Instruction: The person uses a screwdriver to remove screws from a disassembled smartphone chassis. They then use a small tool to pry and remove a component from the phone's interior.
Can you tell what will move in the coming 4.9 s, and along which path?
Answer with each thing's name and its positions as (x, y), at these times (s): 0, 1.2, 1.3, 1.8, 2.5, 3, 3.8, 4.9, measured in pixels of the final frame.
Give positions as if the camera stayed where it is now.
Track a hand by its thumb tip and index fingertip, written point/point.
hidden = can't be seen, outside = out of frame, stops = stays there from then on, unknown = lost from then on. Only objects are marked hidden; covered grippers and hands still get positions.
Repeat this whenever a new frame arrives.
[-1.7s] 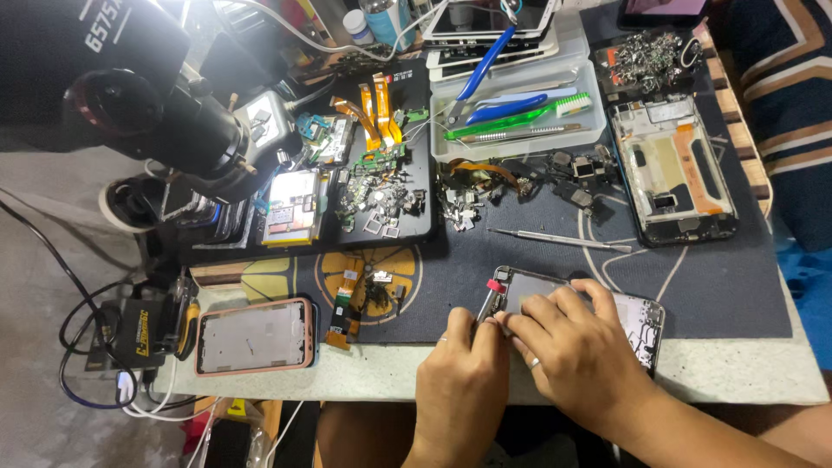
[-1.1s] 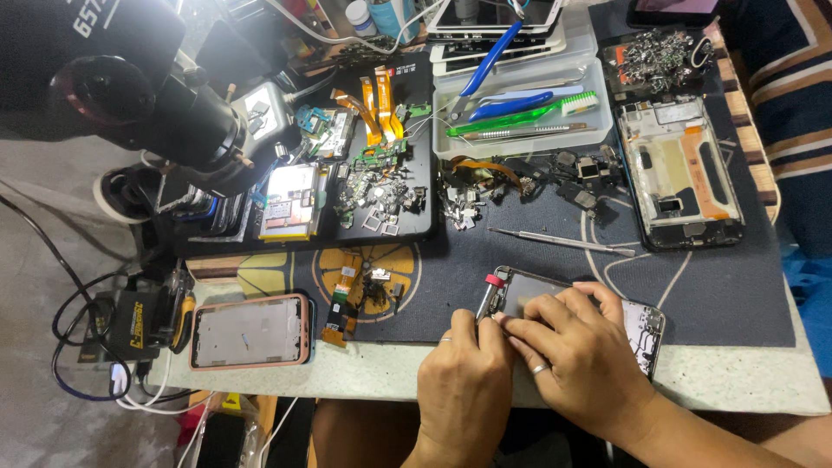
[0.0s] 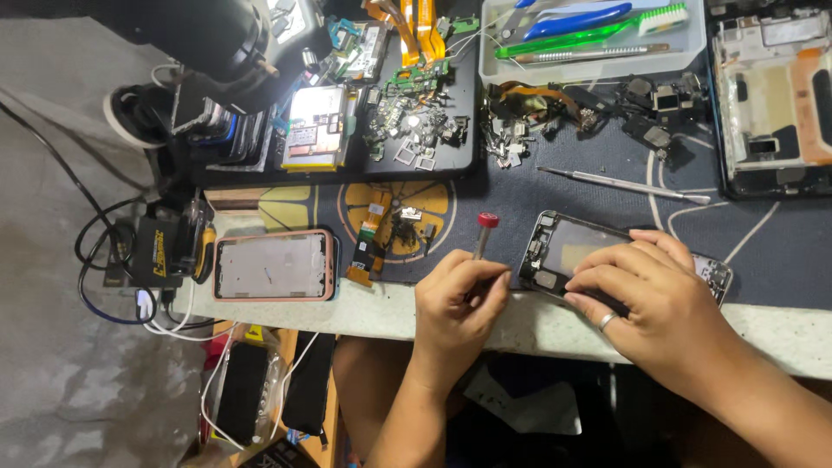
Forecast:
red-capped precision screwdriver: (482, 242) (494, 243) (494, 243) (493, 244) (452, 230) (442, 235) (492, 236) (500, 231)
left hand: (506, 273)/(502, 269) (516, 285)/(512, 270) (516, 285)/(512, 270) (515, 285)/(511, 272) (491, 270)/(487, 260) (482, 271)/(478, 262) (534, 277)/(513, 267) (530, 262)/(517, 268)
right hand: (574, 305)/(581, 286) (573, 303)/(583, 288) (573, 302)/(583, 287) (575, 298)/(581, 280) (572, 312)/(576, 282) (578, 309)/(582, 278) (564, 310)/(561, 256) (558, 310)/(555, 278)

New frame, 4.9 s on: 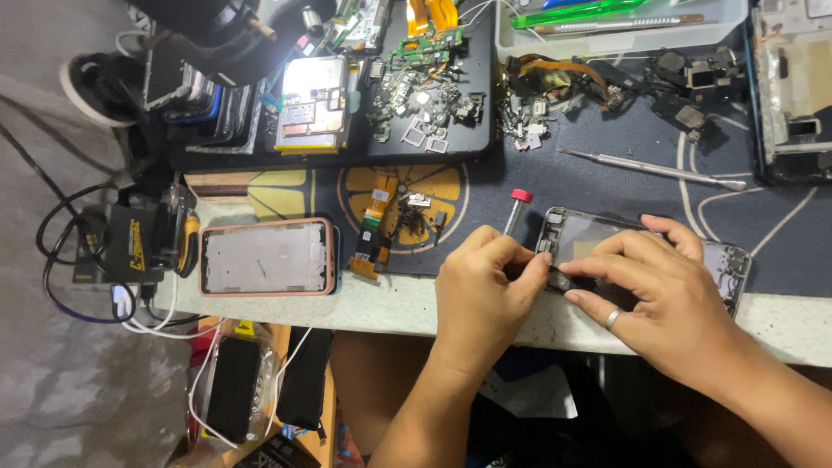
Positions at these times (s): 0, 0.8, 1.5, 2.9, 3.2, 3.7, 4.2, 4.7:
red-capped precision screwdriver: (512, 220) (502, 222) (509, 223) (486, 212) (457, 222) (488, 279) (513, 274) (531, 284)
left hand: (545, 254)/(531, 260) (530, 265)/(529, 251) (530, 269)/(532, 253) (508, 250)/(517, 236) (478, 259)/(481, 231) (523, 276)/(471, 264) (542, 275)/(508, 265) (549, 283)/(545, 282)
right hand: (573, 304)/(570, 269) (578, 303)/(573, 269) (573, 300)/(570, 268) (572, 299)/(558, 274) (578, 304)/(557, 277) (572, 302)/(554, 275) (575, 305)/(551, 274) (575, 304)/(558, 282)

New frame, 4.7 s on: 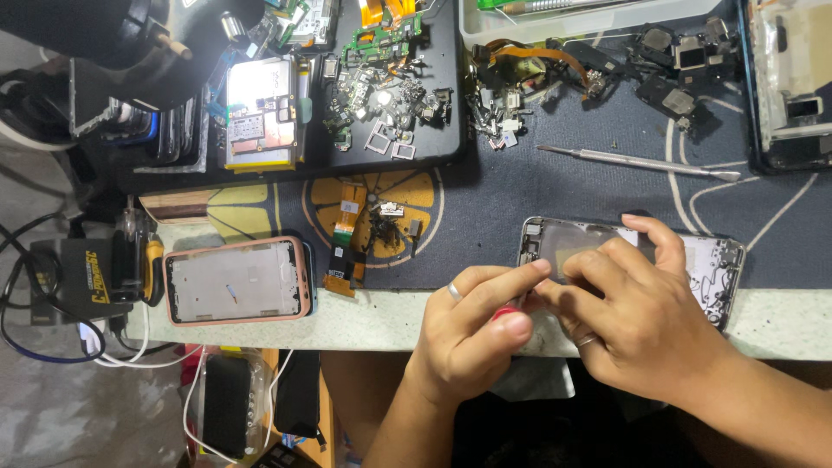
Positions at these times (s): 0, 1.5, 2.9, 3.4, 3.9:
red-capped precision screwdriver: (511, 311) (522, 287) (507, 285) (509, 286) (458, 283)
left hand: (532, 305)/(525, 312) (533, 301)/(536, 294) (524, 296)/(510, 289) (519, 291)/(499, 288) (494, 280)/(421, 276)

